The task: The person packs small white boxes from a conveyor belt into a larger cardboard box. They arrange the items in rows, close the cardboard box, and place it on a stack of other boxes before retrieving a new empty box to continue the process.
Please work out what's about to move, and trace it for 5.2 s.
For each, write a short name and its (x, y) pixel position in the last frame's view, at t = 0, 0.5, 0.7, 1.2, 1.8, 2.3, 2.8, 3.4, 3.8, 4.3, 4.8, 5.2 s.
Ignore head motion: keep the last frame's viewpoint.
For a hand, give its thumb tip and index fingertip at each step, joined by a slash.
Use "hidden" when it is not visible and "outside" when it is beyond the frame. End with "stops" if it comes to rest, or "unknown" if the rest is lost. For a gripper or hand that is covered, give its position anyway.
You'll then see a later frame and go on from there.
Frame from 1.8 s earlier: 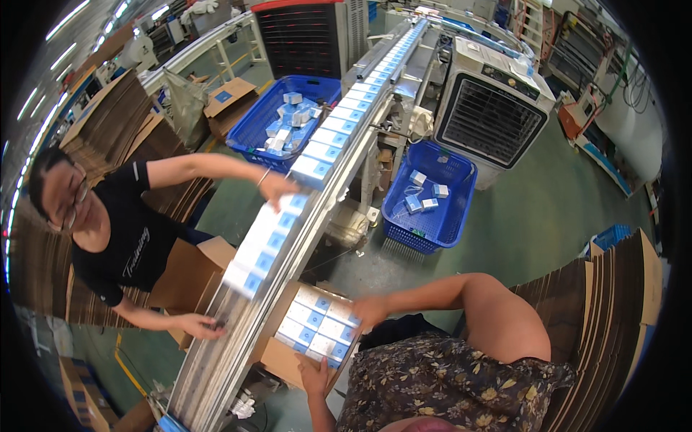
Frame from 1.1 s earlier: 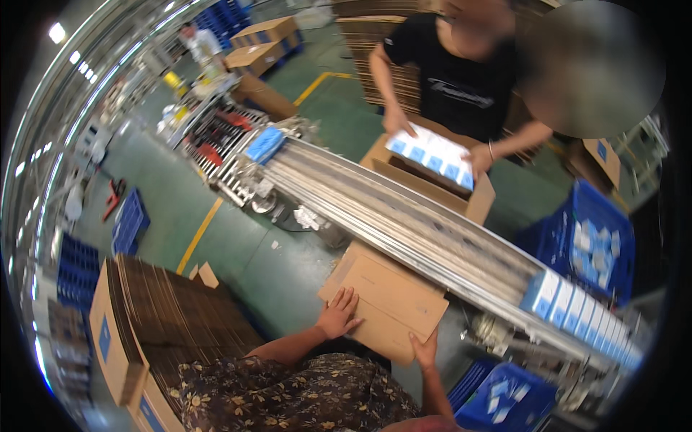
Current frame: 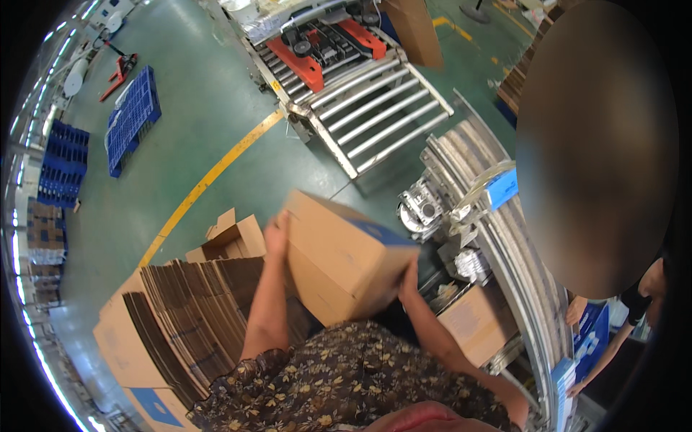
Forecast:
brown cardboard box with blue label: (346, 259) (307, 113) (367, 93) (402, 81) (343, 48) hidden hidden hidden hidden hidden hidden hidden
brown cardboard box with blue label: hidden hidden hidden hidden hidden hidden hidden hidden hidden hidden outside (508, 401)
left hand: (284, 216)/(279, 220) (250, 104)/(254, 108) (343, 69)/(328, 62) (374, 61)/(364, 45) (349, 56)/(355, 46) (309, 181)/(320, 189) (345, 243)/(354, 239) (400, 311)/(403, 305) (442, 366)/(441, 363) (481, 394)/(494, 385) (500, 413)/(509, 408) (489, 412)/(503, 401)
right hand: (414, 256)/(402, 252) (381, 111)/(383, 112) (406, 129)/(398, 133) (440, 110)/(440, 122) (357, 79)/(357, 89) (308, 254)/(309, 261) (290, 268)/(292, 270) outside unknown

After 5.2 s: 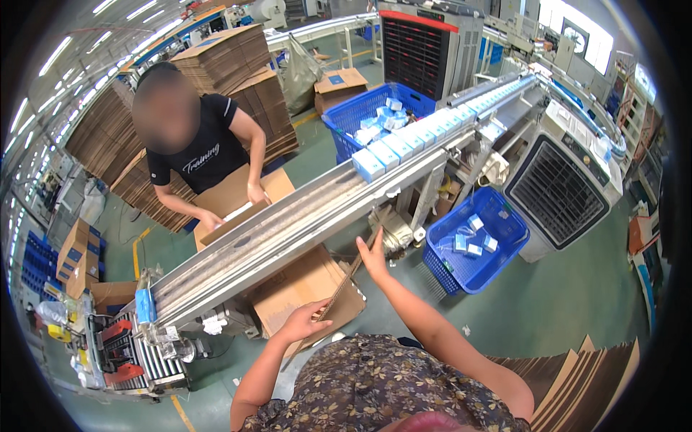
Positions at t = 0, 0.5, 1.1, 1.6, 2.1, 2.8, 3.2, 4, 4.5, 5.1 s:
brown cardboard box with blue label: (346, 283) (319, 283) (305, 274) (315, 268) (278, 319) (307, 284) (323, 282) (320, 284) stops
left hand: (329, 323)/(328, 299) (269, 296)/(271, 273) (329, 285)/(327, 264) (284, 254)/(275, 243) (228, 363)/(227, 359) (281, 310)/(270, 303) (269, 322)/(262, 320) (288, 317)/(287, 310) (290, 314)/(280, 306) (293, 320)/(293, 312)
right hand: (357, 238)/(379, 226) (371, 261)/(376, 227) (349, 304)/(348, 297) (337, 258)/(346, 237) (334, 297)/(341, 296) (292, 335)/(292, 326) (376, 264)/(370, 245) (369, 283)/(375, 261) stops

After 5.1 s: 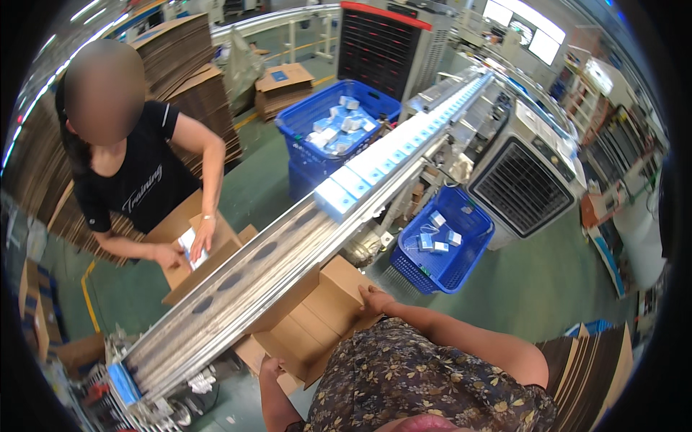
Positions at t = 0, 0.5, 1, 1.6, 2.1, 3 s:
row of small white and blue boxes: (365, 173) (365, 173) (327, 191) (279, 227) (271, 339) (320, 344)
left hand: (284, 360)/(279, 350) (280, 357)/(275, 349) (284, 318)/(280, 314) (278, 253)/(249, 261) (272, 359)/(202, 352) (307, 372)/(306, 369)
right hand: (361, 310)/(361, 285) (360, 309)/(359, 284) (377, 182)/(380, 175) (319, 212)/(328, 191) (336, 292)/(341, 256) (402, 287)/(397, 276)

